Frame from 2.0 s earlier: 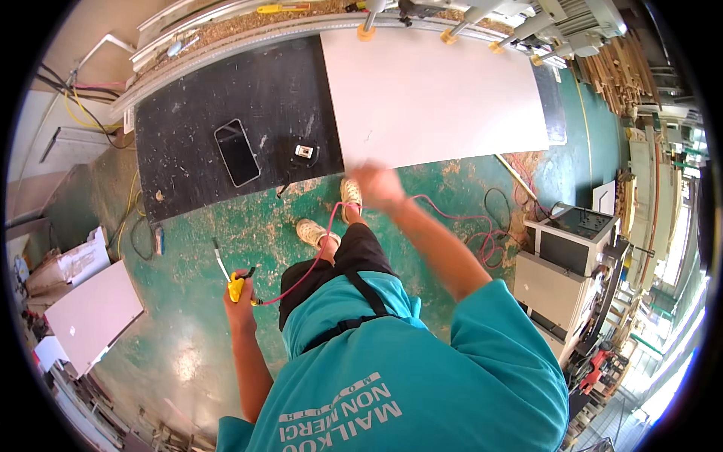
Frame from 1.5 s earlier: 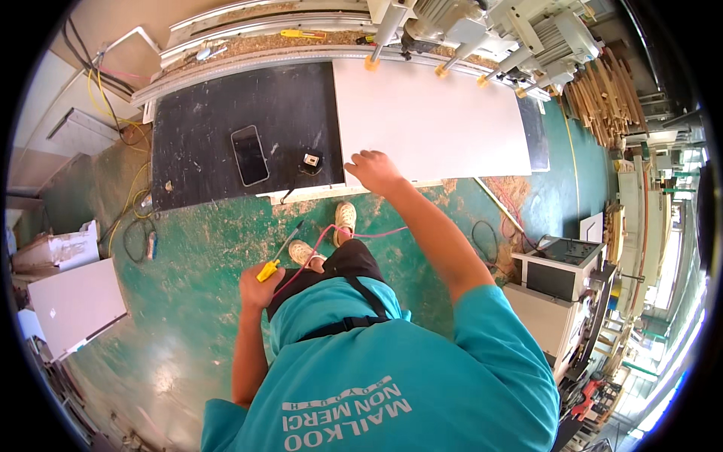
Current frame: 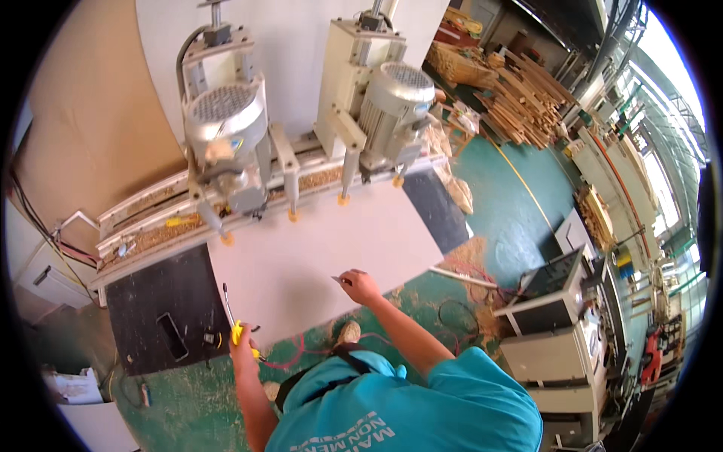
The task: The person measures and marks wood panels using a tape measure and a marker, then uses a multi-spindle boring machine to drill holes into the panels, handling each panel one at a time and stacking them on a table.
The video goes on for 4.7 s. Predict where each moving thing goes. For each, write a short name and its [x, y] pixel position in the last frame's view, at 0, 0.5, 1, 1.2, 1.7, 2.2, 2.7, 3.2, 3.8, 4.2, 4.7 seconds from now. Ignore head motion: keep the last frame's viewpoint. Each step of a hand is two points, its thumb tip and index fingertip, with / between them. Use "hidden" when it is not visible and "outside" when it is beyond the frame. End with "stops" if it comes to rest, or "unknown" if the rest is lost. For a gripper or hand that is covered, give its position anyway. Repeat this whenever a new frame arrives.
yellow air blow gun with pink hose: [237, 333] [289, 279] [363, 311] [459, 274] [310, 285] [308, 292] [312, 283] stops
black and yellow tape measure: [210, 339] [210, 339] [210, 339] [210, 339] [210, 339] [210, 339] [210, 339] [320, 319] [318, 278] [332, 281] [284, 304]
left hand: [246, 326]/[245, 329] [299, 272]/[300, 265] [239, 312]/[230, 300] [232, 333]/[214, 316] [229, 335]/[218, 330] [238, 329]/[225, 332] [300, 348]/[285, 320] [322, 334]/[331, 315] [305, 267]/[309, 268] [348, 285]/[340, 269] [299, 280]/[301, 286]
right hand: [342, 279]/[341, 276] [423, 83]/[427, 79] [361, 316]/[366, 307] [453, 279]/[459, 292] [326, 289]/[313, 271] [315, 298]/[302, 285] [393, 289]/[383, 274] [400, 287]/[390, 271] [324, 282]/[318, 264] [335, 286]/[333, 280] [372, 240]/[369, 236]

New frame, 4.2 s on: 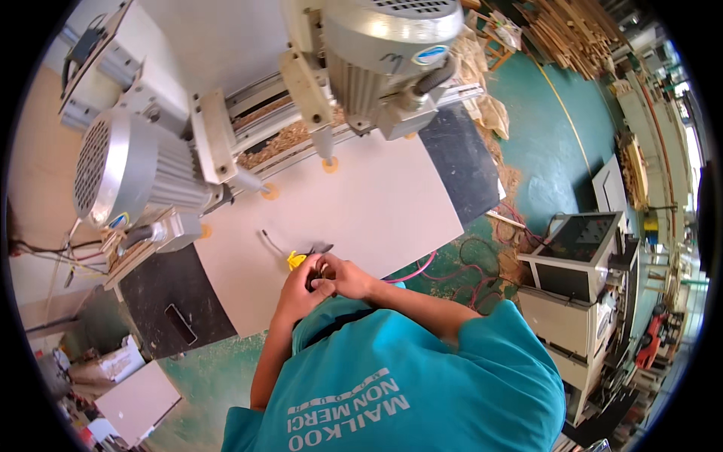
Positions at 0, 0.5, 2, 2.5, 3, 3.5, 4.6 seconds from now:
black and yellow tape measure: [317, 275] [274, 288] [293, 309] [283, 248] [299, 224] [288, 224] [347, 250]
left hand: [333, 286]/[325, 261] [283, 270]/[286, 274] [313, 290]/[312, 286] [283, 224]/[279, 230] [290, 203]/[292, 212] [283, 200]/[286, 208] [220, 269]/[225, 262]
right hand: [318, 286]/[318, 272] [368, 218]/[367, 208] [372, 240]/[374, 233] [445, 156]/[441, 146] [412, 108]/[422, 90] [414, 95]/[427, 80] [326, 256]/[333, 250]

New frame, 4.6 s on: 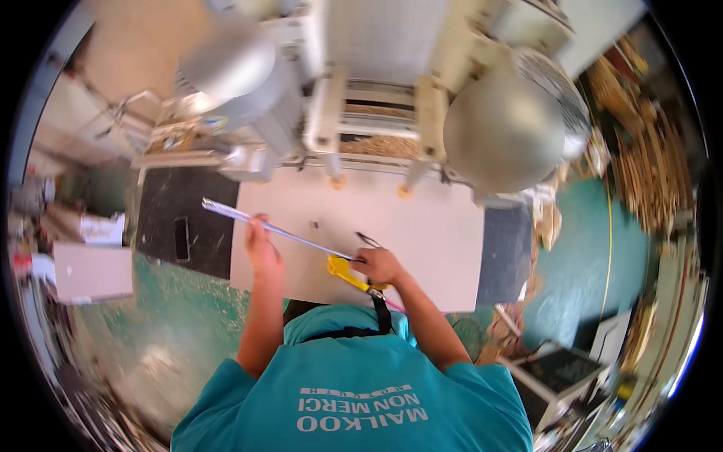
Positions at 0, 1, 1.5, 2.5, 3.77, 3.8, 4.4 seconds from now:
yellow air blow gun with pink hose: [340, 268] [340, 268] [340, 268] [340, 268] [346, 296] [343, 307] outside
black and yellow tape measure: [371, 269] [384, 210] [384, 210] [390, 208] [197, 226] stops
left hand: [253, 219]/[261, 216] [211, 142]/[206, 144] [223, 139]/[205, 143] [213, 155]/[225, 142] [222, 229]/[213, 214] [229, 231]/[220, 215] [301, 293]/[325, 256]
right hand: [352, 264]/[359, 262] [374, 181]/[385, 188] [373, 174]/[385, 183] [380, 180]/[394, 186] [344, 310]/[351, 288] [343, 318]/[350, 297] outside/[498, 443]

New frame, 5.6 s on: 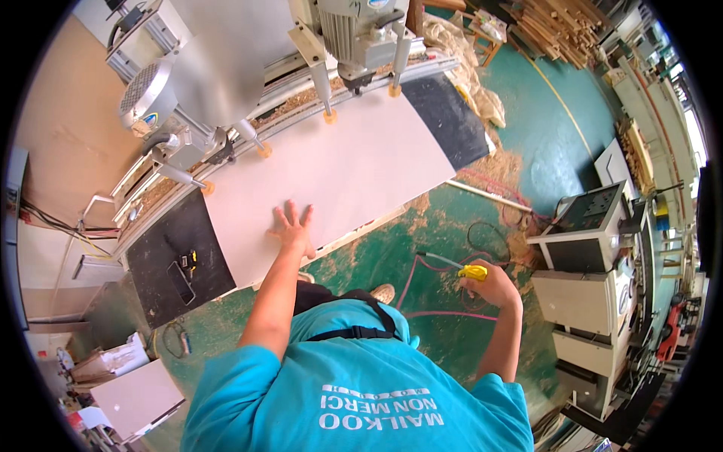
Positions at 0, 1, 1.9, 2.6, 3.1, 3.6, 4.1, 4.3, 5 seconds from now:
yellow air blow gun with pink hose: [473, 272] [506, 368] [418, 321] [427, 274] [460, 293] [531, 157] [381, 292] [517, 210] [472, 117]
plain white wood panel: [325, 181] [325, 181] [325, 181] [333, 194] [329, 197] [315, 151] [321, 191] [339, 212] [345, 224]
left hand: [310, 257]/[309, 206] [393, 156]/[396, 119] [243, 263]/[222, 257] [276, 285]/[278, 286] [334, 267]/[336, 245] [236, 210]/[249, 192] [281, 255]/[297, 228] [335, 280]/[341, 263] [294, 318]/[291, 329]
right hand: [462, 282]/[467, 272] [492, 373]/[501, 363] [417, 327]/[431, 310] [415, 280]/[434, 275] [463, 288]/[465, 284] [518, 155]/[518, 164] [380, 304]/[382, 298] [490, 224]/[496, 222] [473, 127]/[477, 110]

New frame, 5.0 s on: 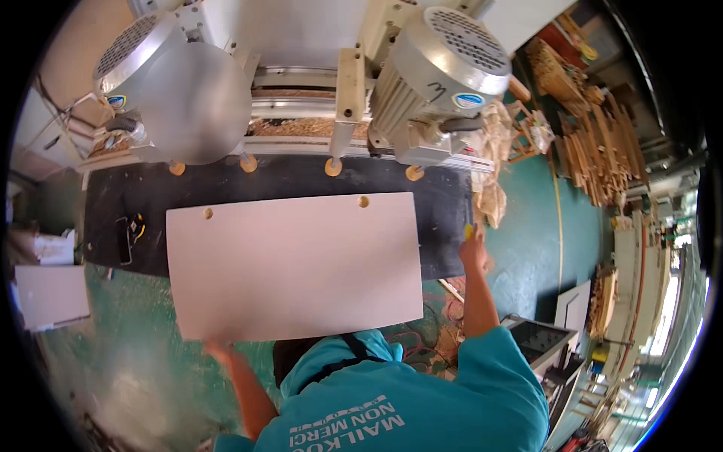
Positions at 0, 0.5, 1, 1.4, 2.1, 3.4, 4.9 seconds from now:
plain white wood panel: [296, 266] [281, 278] [288, 443] outside outside outside outside
left hand: [212, 328]/[206, 332] [236, 318]/[241, 328] [292, 411]/[303, 402] [366, 444]/[358, 431] [411, 430]/[399, 429] outside [474, 448]/[472, 450]
right hand: [464, 238]/[478, 224] [385, 190]/[394, 187] [282, 341]/[270, 318] outside outside outside outside

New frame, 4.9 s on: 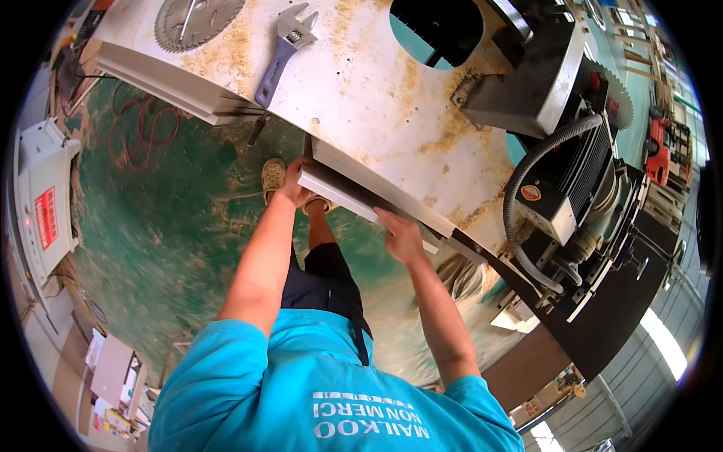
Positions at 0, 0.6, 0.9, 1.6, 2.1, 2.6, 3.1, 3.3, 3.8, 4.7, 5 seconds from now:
plain white wood panel: [356, 203] [376, 192] [365, 191] hidden hidden hidden hidden hidden hidden hidden hidden
white wood panel with printed logo: outside outside outside outside outside outside outside [236, 451] [176, 412] hidden [24, 235]
left hand: [306, 155]/[317, 163] [345, 159]/[339, 169] [297, 188]/[287, 170] [210, 305]/[213, 301] [169, 390]/[168, 382] outside [195, 447]/[205, 451] [186, 443]/[189, 446] [163, 401]/[159, 396] [42, 325]/[36, 315] [39, 271]/[37, 263]
right hand: [391, 231]/[378, 208] [368, 273]/[365, 264] [384, 270]/[380, 260] [214, 236]/[213, 224] [169, 249]/[171, 241] [135, 341]/[134, 337] [191, 449]/[185, 445] [194, 443]/[192, 438] [119, 410]/[122, 406] [26, 223]/[32, 227] [22, 193]/[30, 191]

